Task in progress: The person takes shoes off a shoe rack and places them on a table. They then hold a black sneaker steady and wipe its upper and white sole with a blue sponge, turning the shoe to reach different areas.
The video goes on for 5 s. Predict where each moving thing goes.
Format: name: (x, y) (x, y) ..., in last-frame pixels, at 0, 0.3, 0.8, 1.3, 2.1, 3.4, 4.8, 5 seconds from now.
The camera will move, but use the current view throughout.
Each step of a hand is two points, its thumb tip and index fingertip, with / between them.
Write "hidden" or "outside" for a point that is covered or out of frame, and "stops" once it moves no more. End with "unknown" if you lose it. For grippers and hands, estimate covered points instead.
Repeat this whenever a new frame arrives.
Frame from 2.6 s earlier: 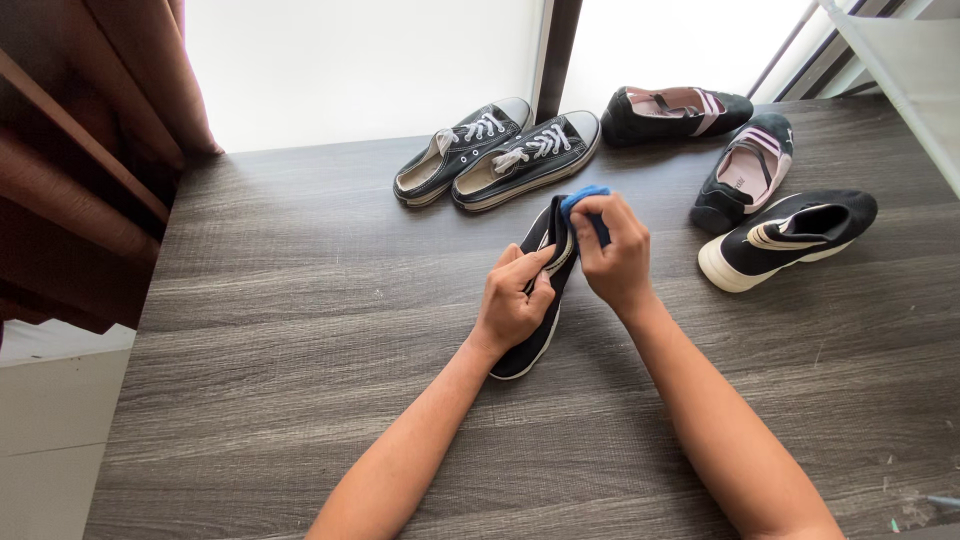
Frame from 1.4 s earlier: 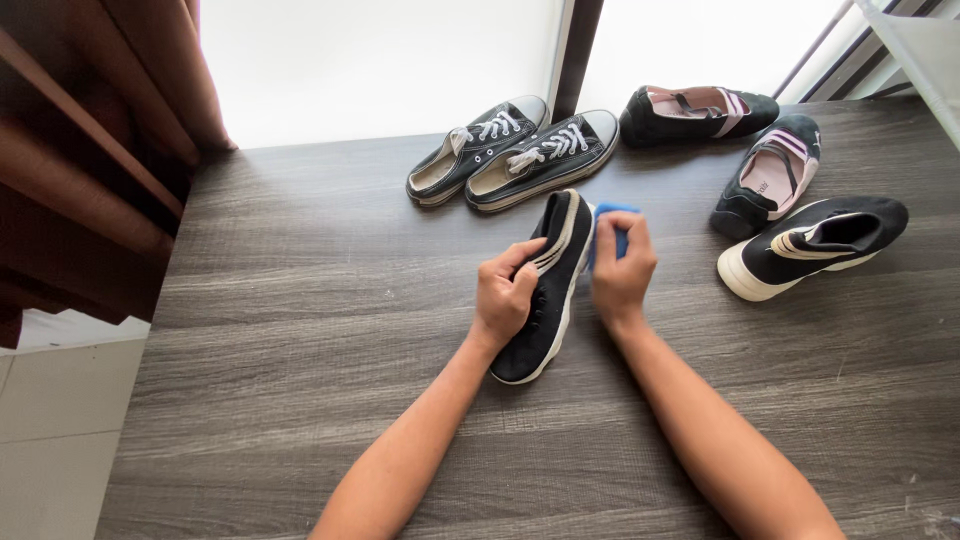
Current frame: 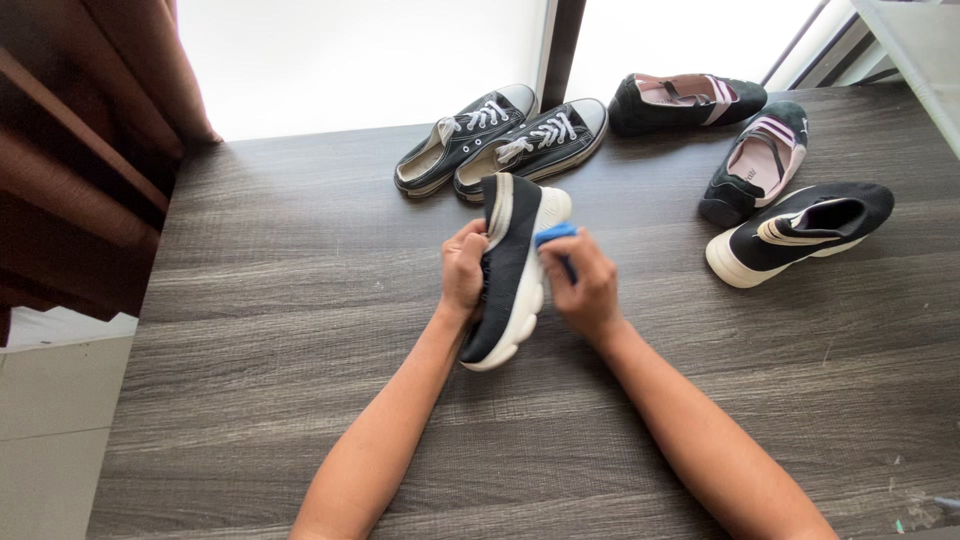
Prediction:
black sneaker with white sole: (510, 273) (527, 280) (535, 268) (513, 221) (515, 247) (569, 211) (532, 183) (531, 178)
blue sponge: (557, 245) (596, 196) (564, 193) (537, 205) (536, 213) (683, 146) (562, 201) (570, 156)
left hand: (488, 235)/(509, 226) (513, 241)/(527, 240) (503, 205)/(512, 197) (482, 162)/(497, 154) (492, 167)/(515, 156) (556, 197)/(555, 191) (508, 184)/(518, 197) (526, 190)/(533, 211)
right hand: (546, 250)/(553, 250) (586, 189)/(587, 190) (555, 186)/(556, 185) (526, 197)/(527, 196) (525, 224)/(528, 216) (631, 145)/(680, 127) (543, 203)/(544, 198) (559, 171)/(559, 169)

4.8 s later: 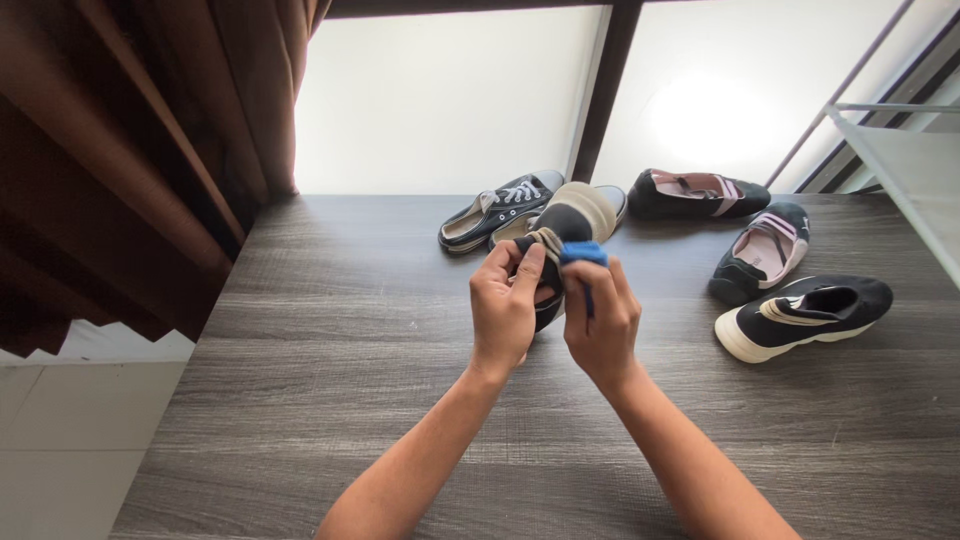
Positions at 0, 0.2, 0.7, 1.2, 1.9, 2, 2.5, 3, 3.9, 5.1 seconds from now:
black sneaker with white sole: (558, 247) (558, 243) (574, 238) (566, 259) (578, 255) (567, 254) (563, 256) (526, 249) (527, 289) (470, 301)
blue sponge: (583, 264) (593, 228) (552, 223) (595, 224) (645, 206) (618, 255) (629, 202) (617, 241) (568, 259) (494, 295)
left hand: (537, 247)/(546, 258) (553, 253)/(558, 271) (557, 256)/(568, 269) (549, 250)/(560, 263) (552, 254)/(565, 264) (539, 245)/(553, 253) (539, 240)/(554, 249) (484, 230)/(507, 233) (506, 223)/(516, 239) (447, 240)/(462, 257)
right hand: (567, 265)/(569, 260) (583, 240)/(582, 238) (554, 242)/(553, 239) (584, 236)/(586, 237) (629, 217)/(628, 217) (602, 264)/(602, 265) (614, 213)/(613, 212) (602, 241)/(605, 237) (558, 265)/(553, 264) (489, 302)/(487, 299)

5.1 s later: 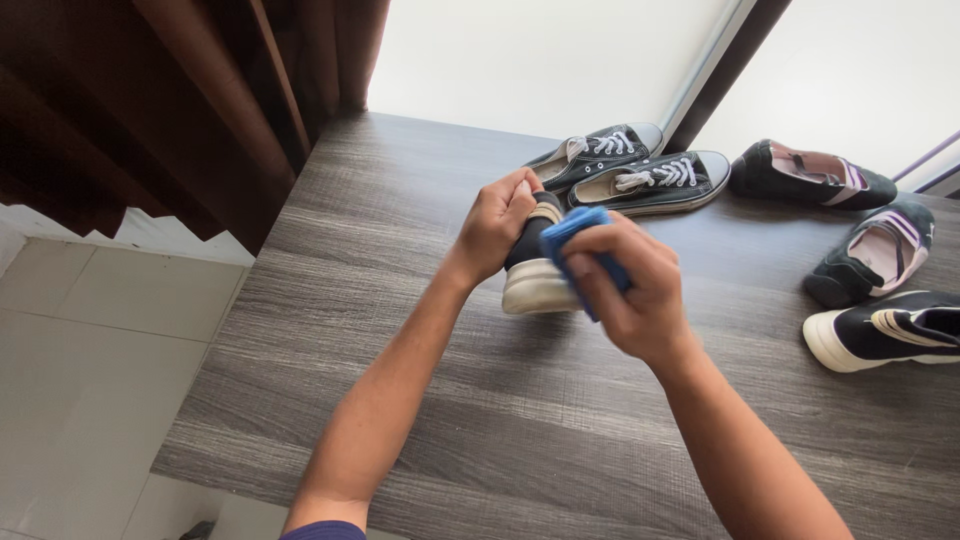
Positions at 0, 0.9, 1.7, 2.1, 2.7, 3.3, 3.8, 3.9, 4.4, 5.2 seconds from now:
black sneaker with white sole: (540, 255) (589, 288) (601, 296) (606, 274) (601, 266) (609, 267) (607, 268) (616, 273) (589, 260) (589, 258)
blue sponge: (582, 255) (630, 232) (652, 232) (648, 272) (628, 292) (593, 293) (673, 274) (600, 304) (601, 301) (548, 294)
left hand: (529, 186)/(539, 206) (596, 223)/(584, 233) (637, 259)/(605, 263) (595, 266)/(573, 272) (583, 334)/(552, 257) (565, 319)/(537, 282) (568, 319)/(542, 267) (575, 328)/(551, 268) (585, 322)/(543, 265) (584, 322)/(543, 269)
right hand: (576, 262)/(574, 258) (622, 241)/(616, 233) (677, 244)/(643, 228) (650, 268)/(646, 259) (611, 305)/(616, 300) (590, 309)/(594, 310) (662, 280)/(662, 285) (594, 318)/(597, 322) (586, 315)/(590, 315) (552, 321)/(550, 319)

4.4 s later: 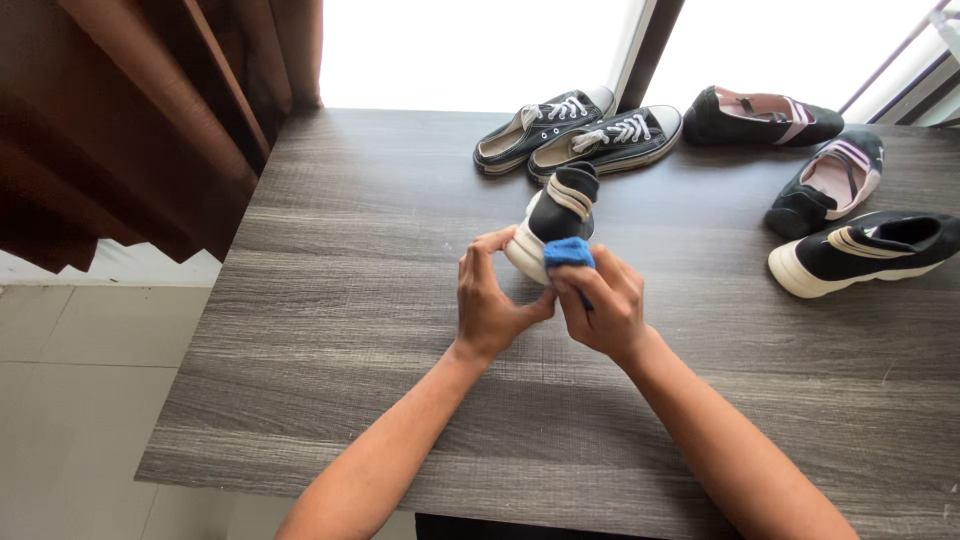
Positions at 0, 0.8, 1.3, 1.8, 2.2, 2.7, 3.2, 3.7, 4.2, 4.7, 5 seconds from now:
black sneaker with white sole: (555, 222) (555, 221) (553, 229) (562, 241) (571, 241) (572, 239) (573, 241) (578, 237) (573, 230) (572, 237) (571, 247)
blue sponge: (569, 256) (517, 258) (569, 236) (583, 227) (650, 233) (621, 241) (625, 244) (577, 255) (555, 265) (550, 274) (627, 234)
left hand: (560, 285)/(510, 232) (559, 285)/(512, 237) (544, 292)/(505, 236) (532, 304)/(520, 228) (531, 303)/(519, 230) (551, 257)/(546, 227) (571, 255)/(557, 234) (564, 231)/(560, 247) (554, 222)/(550, 233) (556, 224)/(551, 241) (562, 234)/(555, 245)
right hand: (556, 274)/(558, 271) (525, 284)/(521, 282) (562, 255)/(564, 251) (571, 234)/(573, 228) (639, 223)/(639, 218) (608, 239)/(611, 235) (612, 241)/(614, 235) (559, 267)/(566, 259) (563, 276)/(561, 276) (556, 282)/(555, 280) (615, 228)/(617, 223)

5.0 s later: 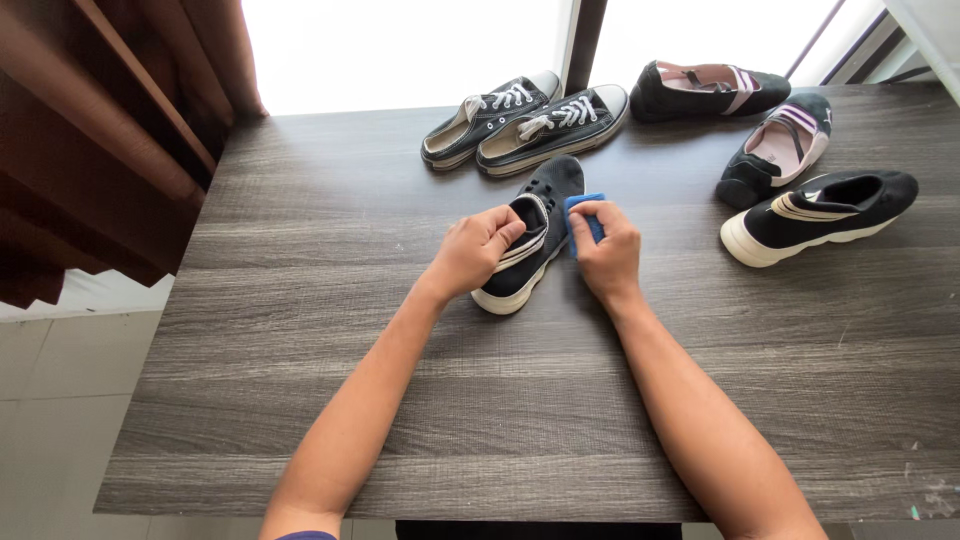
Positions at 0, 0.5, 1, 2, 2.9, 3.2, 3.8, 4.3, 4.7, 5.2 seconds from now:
black sneaker with white sole: (530, 237) (537, 227) (558, 241) (582, 210) (588, 219) (572, 211) (565, 209) (581, 239) (479, 173) (555, 274)
blue sponge: (583, 219) (600, 224) (595, 221) (604, 220) (637, 196) (585, 223) (569, 241) (656, 212) (520, 265) (662, 210)
left hand: (518, 225)/(514, 236) (552, 214)/(532, 210) (559, 231)/(550, 235) (554, 259)/(556, 246) (564, 278)/(570, 251) (543, 234)/(543, 226) (526, 216)/(534, 219) (549, 247)/(554, 247) (447, 178)/(469, 191) (530, 259)/(533, 265)
right hand: (572, 213)/(573, 208) (592, 209)/(593, 208) (587, 210)/(585, 209) (586, 222)/(589, 222) (627, 204)/(629, 202) (573, 238)/(575, 234) (559, 255)/(561, 252) (642, 206)/(644, 209) (514, 281)/(515, 277) (650, 205)/(652, 207)

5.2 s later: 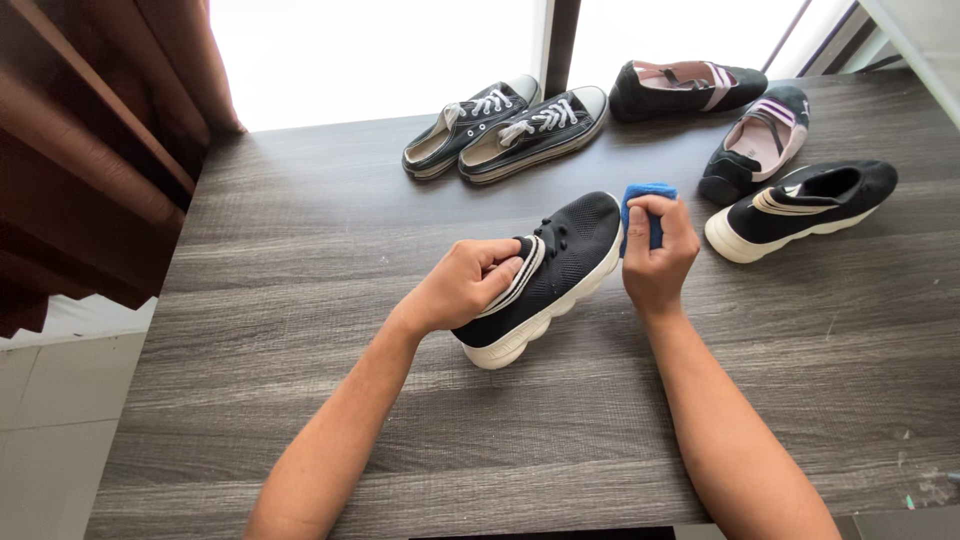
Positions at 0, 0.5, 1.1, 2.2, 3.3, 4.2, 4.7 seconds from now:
black sneaker with white sole: (543, 279) (478, 214) (552, 277) (534, 258) (575, 249) (584, 232) (557, 232)
blue sponge: (646, 210) (515, 263) (606, 226) (587, 229) (676, 196) (659, 240) (653, 220)
left hand: (517, 265)/(520, 271) (445, 206)/(468, 202) (538, 260)/(540, 253) (513, 235)/(533, 238) (495, 226)/(490, 206) (533, 265)/(552, 224) (524, 285)/(495, 232)
right hand: (634, 205)/(636, 207) (505, 283)/(505, 277) (594, 221)/(595, 222) (577, 239)/(578, 236) (667, 191)/(671, 181) (688, 175)/(668, 194) (686, 198)/(658, 190)

